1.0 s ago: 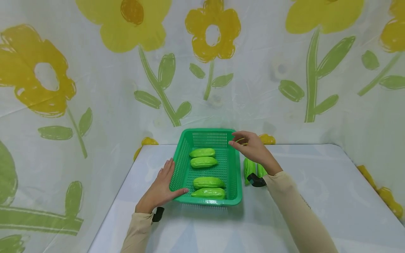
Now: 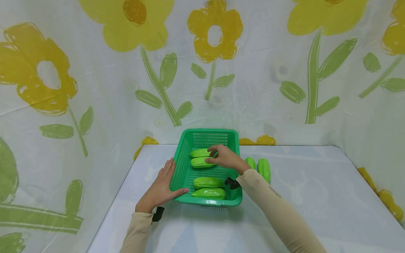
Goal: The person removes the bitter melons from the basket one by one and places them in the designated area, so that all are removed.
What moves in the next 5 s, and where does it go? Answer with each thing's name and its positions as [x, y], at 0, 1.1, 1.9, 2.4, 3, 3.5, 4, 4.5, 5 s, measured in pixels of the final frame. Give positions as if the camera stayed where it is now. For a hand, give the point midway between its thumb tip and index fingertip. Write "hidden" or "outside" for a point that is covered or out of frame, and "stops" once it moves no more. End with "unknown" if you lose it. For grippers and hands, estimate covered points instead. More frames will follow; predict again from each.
green bitter melon: [209, 183] [209, 183] [208, 183] [208, 182] [207, 178] [209, 173] [210, 168] [209, 166] [211, 164]
right hand: [204, 156] [202, 175] [204, 183] [204, 182] [205, 176] [206, 171] [207, 166] [208, 162] [210, 159]

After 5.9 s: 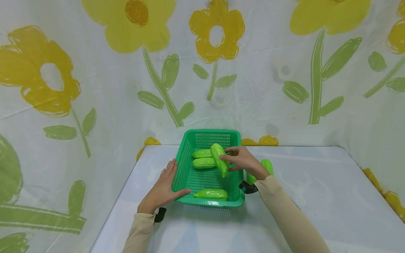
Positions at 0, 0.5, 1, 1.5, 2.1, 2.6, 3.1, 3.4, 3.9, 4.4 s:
green bitter melon: [220, 159] [226, 157] [236, 155] [246, 154] [256, 153] [265, 153] [275, 156] [279, 159] [282, 164] [283, 168]
right hand: [220, 154] [227, 152] [238, 151] [248, 149] [258, 149] [268, 150] [278, 152] [283, 155] [287, 161] [288, 165]

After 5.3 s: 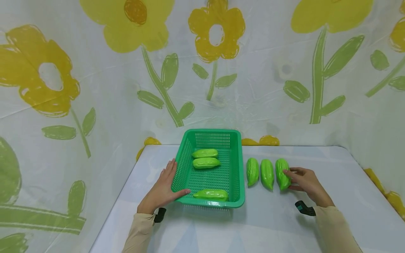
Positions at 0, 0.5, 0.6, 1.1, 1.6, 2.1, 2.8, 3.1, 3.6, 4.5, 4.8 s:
right hand: [287, 171] [285, 171] [285, 171] [285, 172] [285, 172] [289, 171] [291, 162] [286, 154] [270, 142] [232, 136] [222, 141]

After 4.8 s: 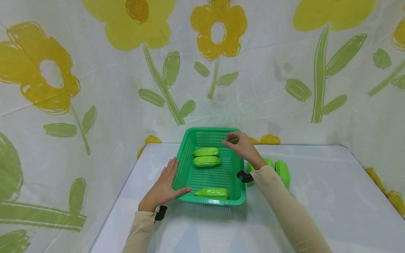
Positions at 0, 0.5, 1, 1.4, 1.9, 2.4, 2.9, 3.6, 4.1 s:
right hand: [223, 139] [213, 146] [208, 152] [208, 155] [207, 158] [207, 159] [208, 161] stops

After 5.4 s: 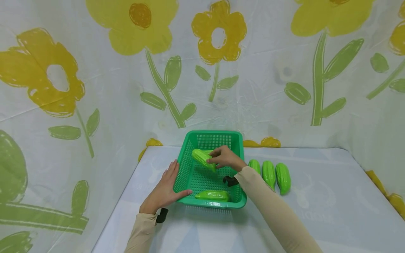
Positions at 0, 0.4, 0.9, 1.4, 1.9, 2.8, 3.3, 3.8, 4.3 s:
green bitter melon: [204, 159] [205, 157] [209, 156] [213, 154] [221, 153] [244, 154] [258, 154] [271, 154] [284, 158]
right hand: [206, 159] [207, 157] [211, 155] [217, 155] [226, 154] [249, 155] [264, 156] [278, 157] [291, 160]

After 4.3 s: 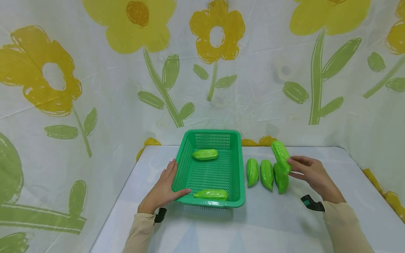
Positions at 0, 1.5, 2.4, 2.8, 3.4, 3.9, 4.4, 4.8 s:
green bitter melon: [282, 157] [296, 174] [296, 177] stops
right hand: [289, 159] [304, 176] [303, 179] [302, 180] [301, 180] [301, 180] [304, 180] [307, 177]

